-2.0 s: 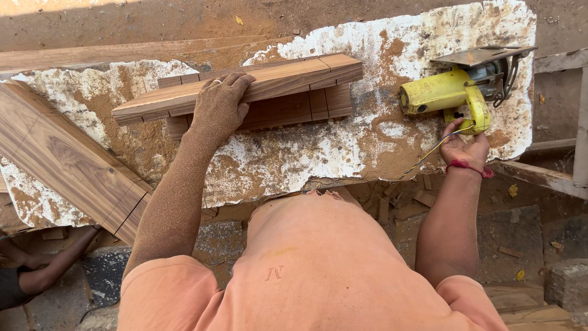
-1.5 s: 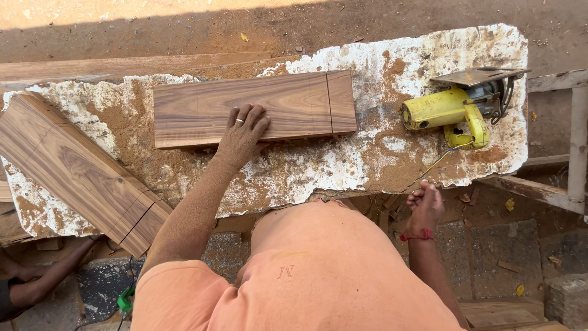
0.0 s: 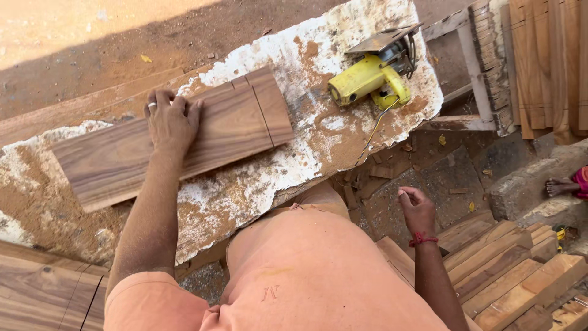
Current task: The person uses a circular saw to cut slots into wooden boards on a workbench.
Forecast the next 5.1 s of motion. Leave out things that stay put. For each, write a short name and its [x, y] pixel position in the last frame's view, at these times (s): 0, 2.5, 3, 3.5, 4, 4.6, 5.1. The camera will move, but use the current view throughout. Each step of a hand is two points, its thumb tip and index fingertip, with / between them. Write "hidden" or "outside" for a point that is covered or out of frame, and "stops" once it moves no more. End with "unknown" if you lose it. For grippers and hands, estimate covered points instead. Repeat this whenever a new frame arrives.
yellow circular saw: [377, 72] [316, 94] [333, 97] [351, 101] [369, 104] [368, 95] [370, 98]
dark-grained wooden board: [175, 143] [212, 153] stops
left hand: [201, 102]/[186, 110] [348, 52]/[342, 39] [322, 86]/[307, 80] [328, 101]/[301, 84] [364, 104]/[360, 92] [361, 98]/[360, 82] [359, 101]/[360, 86]

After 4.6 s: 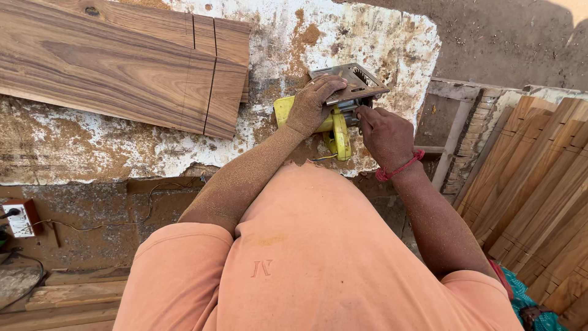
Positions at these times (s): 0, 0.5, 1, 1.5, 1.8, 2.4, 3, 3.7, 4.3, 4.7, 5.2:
yellow circular saw: [333, 109] [329, 113] [332, 113] [330, 114] [329, 116] [330, 115] [332, 112] [319, 107] [333, 84] [347, 51] [347, 81]
left hand: [336, 103]/[342, 84] [332, 105]/[341, 89] [333, 105]/[341, 89] [330, 105]/[340, 90] [329, 105]/[340, 90] [329, 106]/[340, 90] [332, 105]/[341, 88] [331, 92]/[331, 71] [361, 70]/[367, 35] [378, 41]/[379, 22] [375, 121]/[352, 119]
right hand: [359, 117]/[359, 112] [358, 161]/[359, 155] [390, 101]/[391, 96] [372, 130]/[374, 128] [353, 152]/[352, 140] [349, 154]/[352, 139] [355, 155]/[357, 141] [348, 103]/[349, 65] unknown

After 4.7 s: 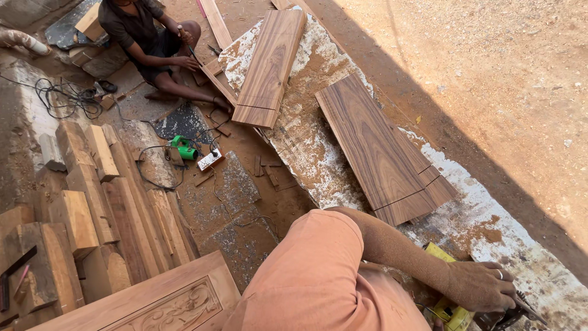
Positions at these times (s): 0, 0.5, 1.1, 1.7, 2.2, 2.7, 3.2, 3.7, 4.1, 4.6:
yellow circular saw: [469, 299] [446, 318] [429, 268] [367, 240] [376, 238] [386, 236] [404, 227] [432, 212] [462, 199] [449, 267]
left hand: [501, 315]/[512, 308] outside [328, 254]/[341, 265] [348, 179]/[400, 164] [404, 168]/[414, 149] [407, 169]/[412, 153] [406, 170]/[413, 155] [405, 167]/[412, 153] [403, 163]/[410, 148] [399, 157]/[396, 148]
right hand: [449, 309]/[452, 310] outside [482, 324]/[471, 315] [399, 245]/[413, 252] [405, 238]/[414, 246] [413, 241]/[425, 246] [435, 230]/[444, 234] [469, 211]/[481, 216] [507, 192]/[516, 196] [500, 293]/[525, 316]

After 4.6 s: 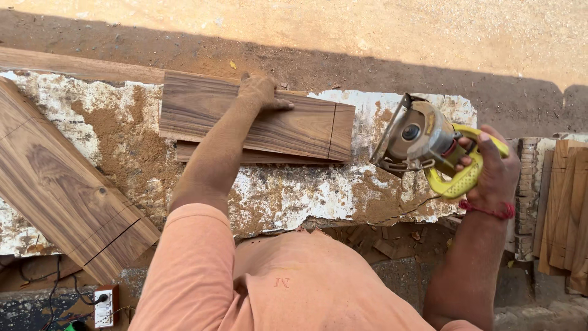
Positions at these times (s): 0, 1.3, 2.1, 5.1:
yellow circular saw: [427, 145] [469, 212] [448, 209] [352, 154]
dark-grained wooden board: [255, 116] [282, 134] [275, 137] hidden
left hand: [294, 109]/[273, 101] [285, 152]/[305, 121] [271, 166]/[285, 137] unknown
right hand: [484, 136]/[485, 126] [520, 228]/[520, 223] [497, 220]/[491, 212] [376, 137]/[378, 128]

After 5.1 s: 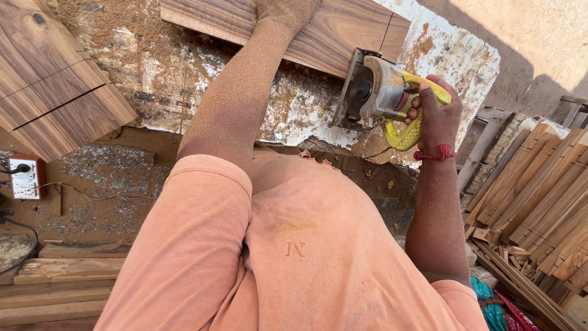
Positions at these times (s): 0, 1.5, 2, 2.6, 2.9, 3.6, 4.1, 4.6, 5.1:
yellow circular saw: [383, 97] [391, 85] [395, 83] [398, 77] [399, 74] [400, 68] [403, 62] [407, 57] [410, 49]
right hand: [424, 86]/[426, 76] [433, 74]/[435, 65] [438, 69]/[439, 61] [442, 61]/[443, 53] [442, 60]/[444, 52] [445, 51]/[446, 44] [448, 44]/[449, 38] [453, 38]/[452, 32] [458, 28]/[457, 22]

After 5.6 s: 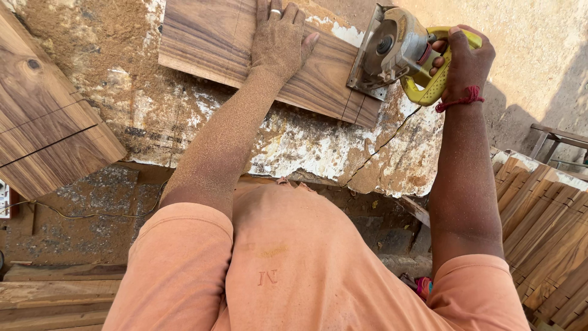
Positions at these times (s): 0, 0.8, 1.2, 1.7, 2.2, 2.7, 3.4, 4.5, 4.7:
yellow circular saw: [406, 55] [372, 148] [369, 142] [368, 131] [374, 118] [380, 107] [391, 87] [425, 180] [418, 208]
dark-grained wooden board: [274, 60] [283, 48] [280, 52] [276, 59] [272, 61] [269, 64] [274, 62] [279, 80] [280, 85]
left hand: [315, 34]/[297, 13] [315, 31]/[294, 7] [315, 29]/outside [316, 32]/[293, 19] [315, 35]/[294, 23] [314, 37]/[299, 12] [314, 39]/[295, 17] [308, 61]/[275, 27] [254, 60]/[205, 26]
right hand: [455, 31]/[453, 27] [413, 135]/[412, 124] [405, 133]/[408, 122] [408, 125]/[411, 117] [415, 109]/[416, 101] [421, 96]/[422, 89] [439, 70]/[439, 63] [476, 189]/[476, 175] [462, 224]/[465, 214]

